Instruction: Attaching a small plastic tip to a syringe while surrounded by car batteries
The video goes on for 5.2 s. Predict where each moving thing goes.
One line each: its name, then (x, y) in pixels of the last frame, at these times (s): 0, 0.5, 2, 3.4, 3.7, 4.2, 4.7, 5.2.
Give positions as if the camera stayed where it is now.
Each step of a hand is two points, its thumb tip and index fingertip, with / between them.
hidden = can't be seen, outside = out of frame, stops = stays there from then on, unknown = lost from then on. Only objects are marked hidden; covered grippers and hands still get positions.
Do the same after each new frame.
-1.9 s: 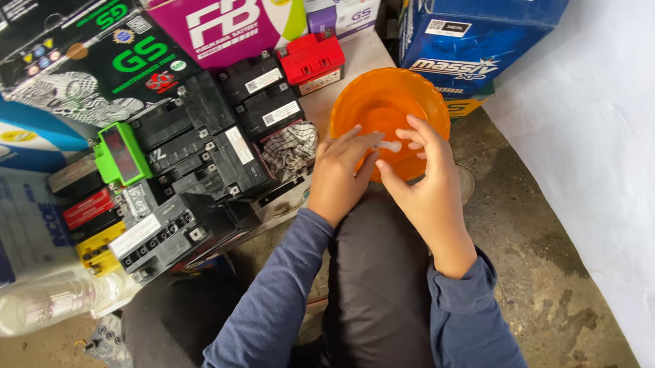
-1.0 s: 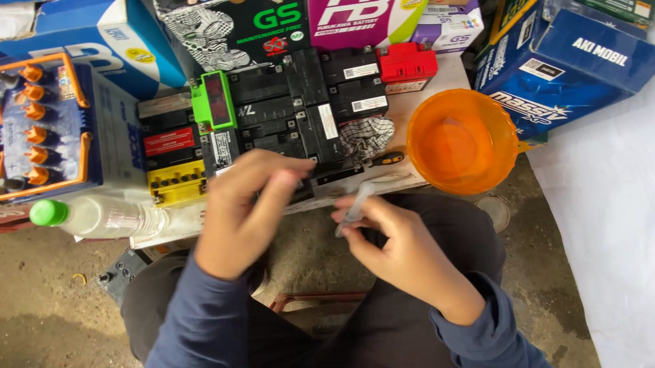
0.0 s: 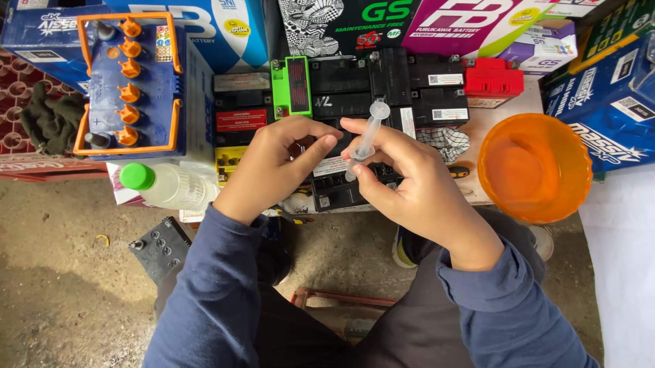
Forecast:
clear plastic syringe: (365, 145) (351, 155) (352, 157) (350, 159) stops
left hand: (334, 140)/(338, 143) (327, 143)/(339, 137) (333, 163)/(361, 132) (345, 168)/(359, 133) (346, 167)/(361, 135) (346, 167)/(360, 138) (346, 169)/(361, 140) (346, 169)/(360, 144)
right hand: (359, 168)/(345, 125) (351, 172)/(332, 155) (359, 164)/(359, 140) (360, 161)/(370, 153) stops

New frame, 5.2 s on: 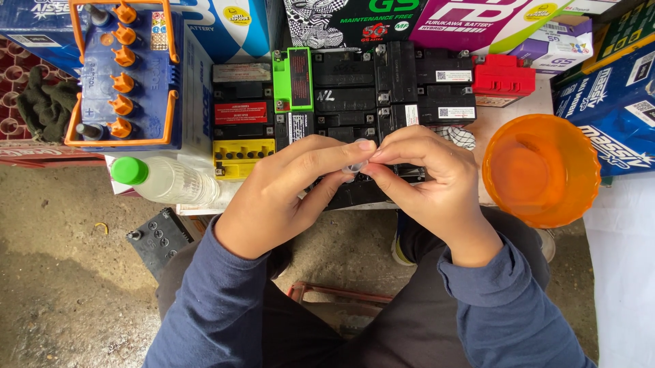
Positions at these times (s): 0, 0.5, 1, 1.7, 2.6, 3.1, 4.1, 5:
left hand: (349, 173)/(365, 149) (350, 175)/(365, 151) (349, 176)/(362, 158) (351, 177)/(363, 160) (347, 177)/(357, 165) stops

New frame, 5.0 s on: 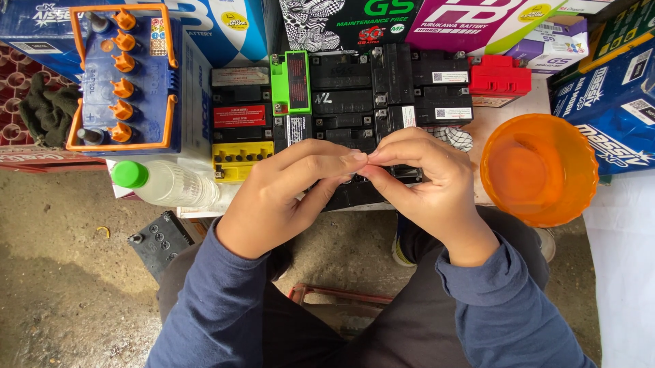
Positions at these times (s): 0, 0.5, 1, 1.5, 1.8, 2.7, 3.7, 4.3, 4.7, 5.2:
left hand: (346, 176)/(356, 164) (347, 181)/(359, 154) (344, 181)/(360, 163) (345, 183)/(363, 167) (346, 183)/(363, 168) (340, 183)/(359, 168) (349, 186)/(359, 161) stops
right hand: (360, 166)/(373, 157) (376, 165)/(379, 141) (374, 164)/(376, 145) (375, 165)/(376, 146) (374, 165)/(376, 145) (374, 170)/(371, 139) (353, 178)/(347, 154) (354, 180)/(350, 157) stops

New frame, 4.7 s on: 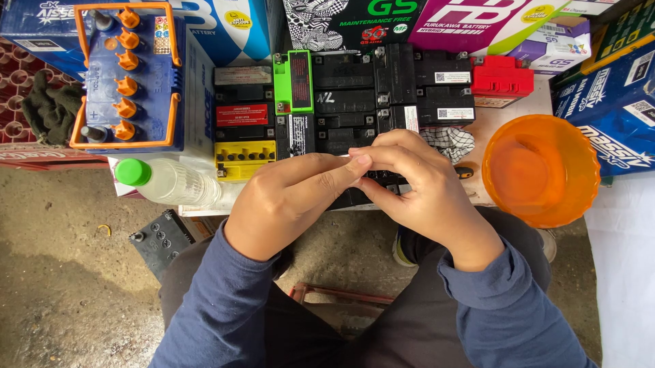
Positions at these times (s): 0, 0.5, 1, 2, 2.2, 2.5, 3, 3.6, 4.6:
clear plastic syringe: hidden hidden (373, 157) (419, 145) (420, 146) (436, 148) (465, 179) (584, 176) (557, 188)
left hand: (349, 185)/(364, 161) (350, 185)/(365, 160) (357, 187)/(343, 122) (342, 218)/(348, 127) (344, 217)/(351, 126) (372, 215)/(360, 119) (448, 194)/(477, 159) (534, 227)/(597, 222) (555, 194)/(561, 185)
right hand: (358, 176)/(354, 154) (358, 177)/(356, 153) (371, 171)/(379, 126) (407, 154)/(424, 109) (417, 150)/(432, 100) (432, 153)/(458, 108) (456, 184)/(464, 162) (586, 181)/(596, 170) (547, 198)/(568, 163)

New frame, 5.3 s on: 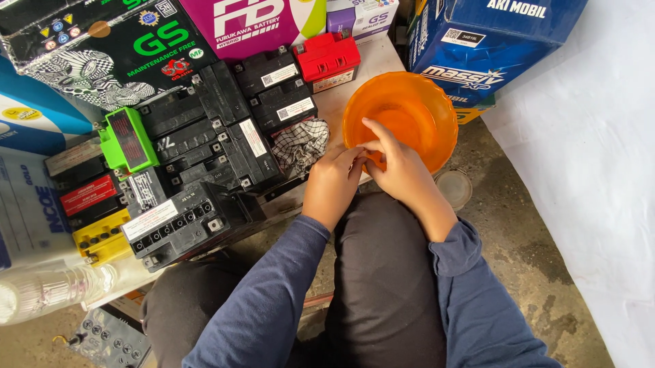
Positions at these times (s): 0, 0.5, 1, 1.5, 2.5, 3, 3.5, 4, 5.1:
left hand: (363, 158)/(362, 148) (364, 154)/(359, 146) (363, 158)/(361, 150) (365, 160)/(362, 153) (367, 160)/(363, 151) (367, 161)/(364, 152) (369, 163)/(365, 154) (368, 164)/(365, 156) (380, 160)/(375, 156)
right hand: (368, 161)/(365, 117) (369, 163)/(364, 117) (375, 160)/(368, 121) (375, 159)/(369, 124) (376, 156)/(372, 123) (376, 156)/(373, 124) (377, 156)/(374, 126) (377, 156)/(374, 127) (383, 155)/(371, 135)

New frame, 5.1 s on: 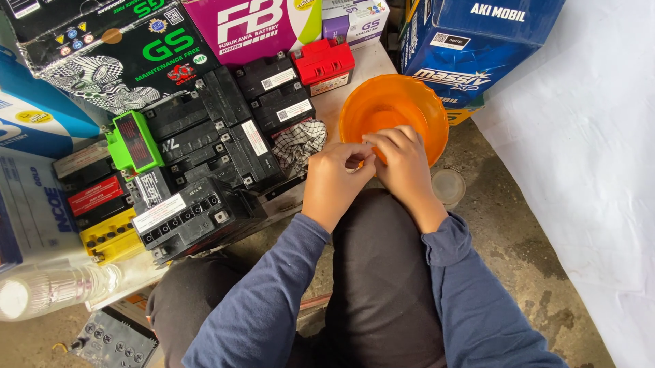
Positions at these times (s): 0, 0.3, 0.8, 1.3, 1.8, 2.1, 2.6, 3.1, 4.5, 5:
clear plastic syringe: (372, 150) (392, 135) (388, 138) (384, 138) (224, 202) (107, 196) (84, 209) (84, 213) (71, 219) (75, 228)
left hand: (374, 156)/(369, 152) (367, 144)/(355, 118) (346, 157)/(344, 129) (266, 198)/(266, 175) (19, 217)/(83, 206) outside/(32, 208) outside (6, 222)/outside (3, 242)/outside (10, 245)/outside
right hand: (377, 154)/(365, 135) (378, 144)/(381, 137) (382, 142)/(395, 120) (374, 142)/(373, 128) (213, 221)/(205, 198) (97, 216)/(89, 193) (77, 227)/(63, 212) (76, 233)/(66, 216) (112, 225)/(117, 220) (116, 228)/(101, 210)

